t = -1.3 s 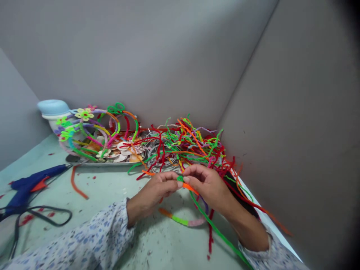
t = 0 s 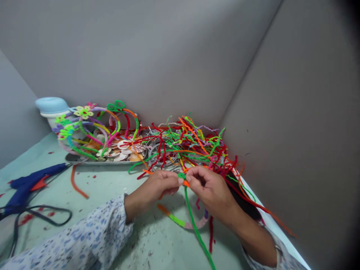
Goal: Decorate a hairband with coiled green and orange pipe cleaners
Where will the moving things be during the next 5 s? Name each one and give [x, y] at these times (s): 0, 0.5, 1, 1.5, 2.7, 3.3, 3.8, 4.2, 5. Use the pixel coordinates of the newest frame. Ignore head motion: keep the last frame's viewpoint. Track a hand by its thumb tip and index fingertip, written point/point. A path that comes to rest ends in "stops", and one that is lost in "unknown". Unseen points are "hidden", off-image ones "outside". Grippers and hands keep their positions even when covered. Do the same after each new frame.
multicolored fuzzy hairband: [188, 184] [194, 189] [193, 188] [191, 188] [190, 184] [185, 179] [186, 179] [195, 185] [194, 192]
long green pipe cleaner: [191, 218] [176, 219] [180, 220] [179, 219] [178, 215] [174, 211] [176, 212] [177, 213] [176, 215]
left hand: [183, 181]/[175, 191] [186, 185]/[177, 194] [191, 184]/[182, 195] [189, 186]/[181, 195] [186, 182]/[178, 192] [180, 174]/[172, 184] [184, 176]/[176, 186] [185, 182]/[180, 191] [186, 187]/[180, 193]
right hand: [190, 178]/[187, 182] [191, 177]/[189, 181] [197, 182]/[192, 182] [195, 184]/[192, 183] [192, 177]/[194, 186] [186, 169]/[186, 176] [188, 171]/[187, 178] [186, 170]/[183, 173] [184, 175]/[178, 177]

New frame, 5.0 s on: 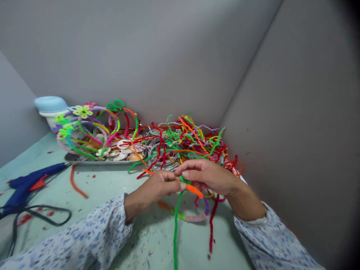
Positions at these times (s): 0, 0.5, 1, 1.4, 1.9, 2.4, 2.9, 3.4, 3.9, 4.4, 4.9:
multicolored fuzzy hairband: [195, 191] [195, 189] [194, 185] [194, 183] [192, 183] [194, 184] [193, 184] [194, 186] [187, 169] [183, 161] [183, 160]
long green pipe cleaner: [177, 214] [176, 214] [174, 210] [173, 210] [172, 210] [171, 210] [172, 210] [173, 210] [172, 200] [173, 191] [177, 189]
left hand: [186, 185]/[180, 192] [187, 182]/[177, 190] [184, 177]/[173, 186] [185, 177]/[174, 186] [182, 176]/[172, 186] [185, 178]/[179, 187] [181, 176]/[169, 185] [183, 178]/[171, 187] [177, 165]/[166, 175] [173, 158]/[164, 170] [173, 159]/[164, 170]
right hand: [184, 174]/[178, 176] [185, 176]/[179, 178] [188, 173]/[193, 178] [190, 171]/[193, 179] [188, 174]/[190, 179] [191, 176]/[194, 182] [187, 176]/[186, 172] [188, 175]/[188, 177] [189, 164]/[188, 163] [174, 176]/[171, 181] [181, 170]/[177, 171]

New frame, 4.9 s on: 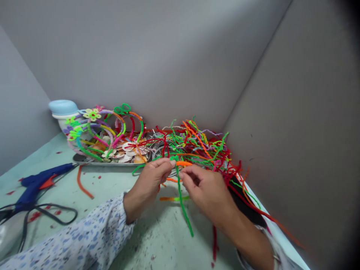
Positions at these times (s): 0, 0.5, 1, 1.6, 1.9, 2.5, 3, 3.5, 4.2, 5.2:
multicolored fuzzy hairband: [186, 164] [195, 177] [195, 176] [193, 175] [192, 176] [192, 180] [192, 181] [194, 183] [193, 184] [195, 192]
long green pipe cleaner: [180, 194] [180, 200] [183, 202] [184, 202] [183, 201] [193, 202] [197, 209] [171, 205] [164, 203] [172, 215]
left hand: [176, 162]/[167, 173] [182, 173]/[172, 181] [182, 173]/[173, 180] [180, 171]/[169, 179] [181, 172]/[170, 181] [182, 175]/[173, 185] [189, 175]/[185, 181] [190, 178]/[186, 181] [192, 179]/[190, 182] [188, 191]/[187, 189]
right hand: [185, 174]/[180, 175] [187, 182]/[187, 182] [187, 181]/[188, 181] [190, 175]/[188, 174] [192, 175]/[190, 175] [190, 171]/[189, 177] [194, 171]/[190, 175] [198, 174]/[195, 180] [194, 174]/[192, 180] [190, 182]/[185, 179]

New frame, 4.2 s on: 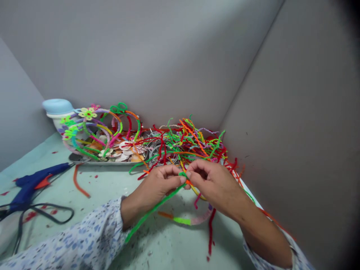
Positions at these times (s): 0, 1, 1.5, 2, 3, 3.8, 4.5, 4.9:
multicolored fuzzy hairband: [189, 183] [191, 191] [186, 190] [184, 189] [182, 191] [182, 190] [186, 191] [183, 189]
long green pipe cleaner: [161, 202] [168, 213] [160, 207] [159, 209] [158, 213] [158, 213] [158, 210] [159, 210]
left hand: [188, 178]/[186, 181] [184, 190]/[183, 188] [182, 188]/[181, 187] [181, 187]/[180, 187] [182, 190]/[183, 189] [181, 190]/[183, 189] [180, 188]/[180, 190] [181, 189]/[181, 192]
right hand: [190, 174]/[187, 180] [186, 181]/[181, 179] [184, 183]/[182, 184] [184, 182]/[181, 182] [184, 187]/[184, 189] [183, 185]/[183, 187] [186, 181]/[186, 187] [188, 185]/[185, 188]

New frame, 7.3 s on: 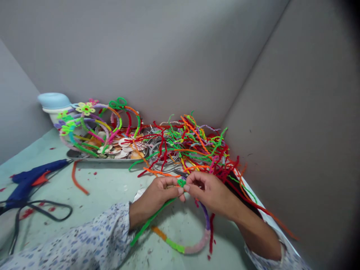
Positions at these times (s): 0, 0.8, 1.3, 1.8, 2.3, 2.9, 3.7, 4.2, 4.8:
multicolored fuzzy hairband: [196, 200] [194, 199] [193, 199] [194, 203] [195, 202] [197, 209] [193, 190] [193, 193] [189, 188]
long green pipe cleaner: [161, 209] [160, 212] [161, 212] [161, 214] [161, 215] [149, 230] [162, 209] [183, 184] [181, 180]
left hand: [185, 191]/[185, 195] [185, 194]/[185, 197] [186, 194]/[187, 199] [186, 198]/[187, 203] [186, 198]/[188, 205] [187, 205]/[190, 211] [183, 188]/[185, 193] [184, 190]/[187, 196] [182, 187]/[184, 195]
right hand: [186, 187]/[188, 191] [186, 185]/[189, 193] [188, 185]/[188, 189] [188, 191]/[187, 191] [188, 187]/[187, 187] [185, 190]/[184, 196] [190, 179]/[193, 188] [191, 182]/[195, 192] [190, 184]/[191, 190]

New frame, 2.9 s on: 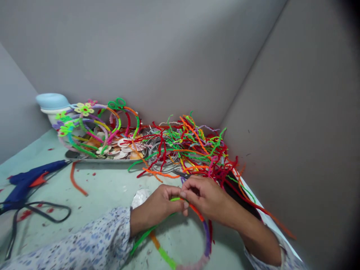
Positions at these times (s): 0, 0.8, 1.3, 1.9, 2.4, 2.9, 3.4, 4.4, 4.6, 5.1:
multicolored fuzzy hairband: [196, 211] [192, 192] [192, 195] [189, 190] [191, 195] [185, 180] [186, 182] [186, 184] [187, 184] [191, 186]
long green pipe cleaner: [148, 232] [162, 211] [182, 185] [180, 181] [164, 209] [165, 199] [164, 201] [200, 180] [199, 172] [193, 171]
left hand: [186, 206]/[189, 213] [183, 190]/[185, 194] [184, 192]/[186, 197] [182, 188]/[183, 196] [184, 191]/[186, 197] [179, 181]/[174, 185] [178, 186]/[172, 188] [180, 182]/[179, 188] [181, 182]/[182, 187] [184, 182]/[185, 186]
right hand: [184, 191]/[184, 197] [190, 180]/[193, 189] [191, 183]/[194, 193] [189, 185]/[190, 191] [190, 185]/[191, 192] [182, 198]/[178, 199] [176, 202]/[169, 199] [188, 181]/[187, 179] [190, 176]/[189, 176] [188, 173]/[189, 181]

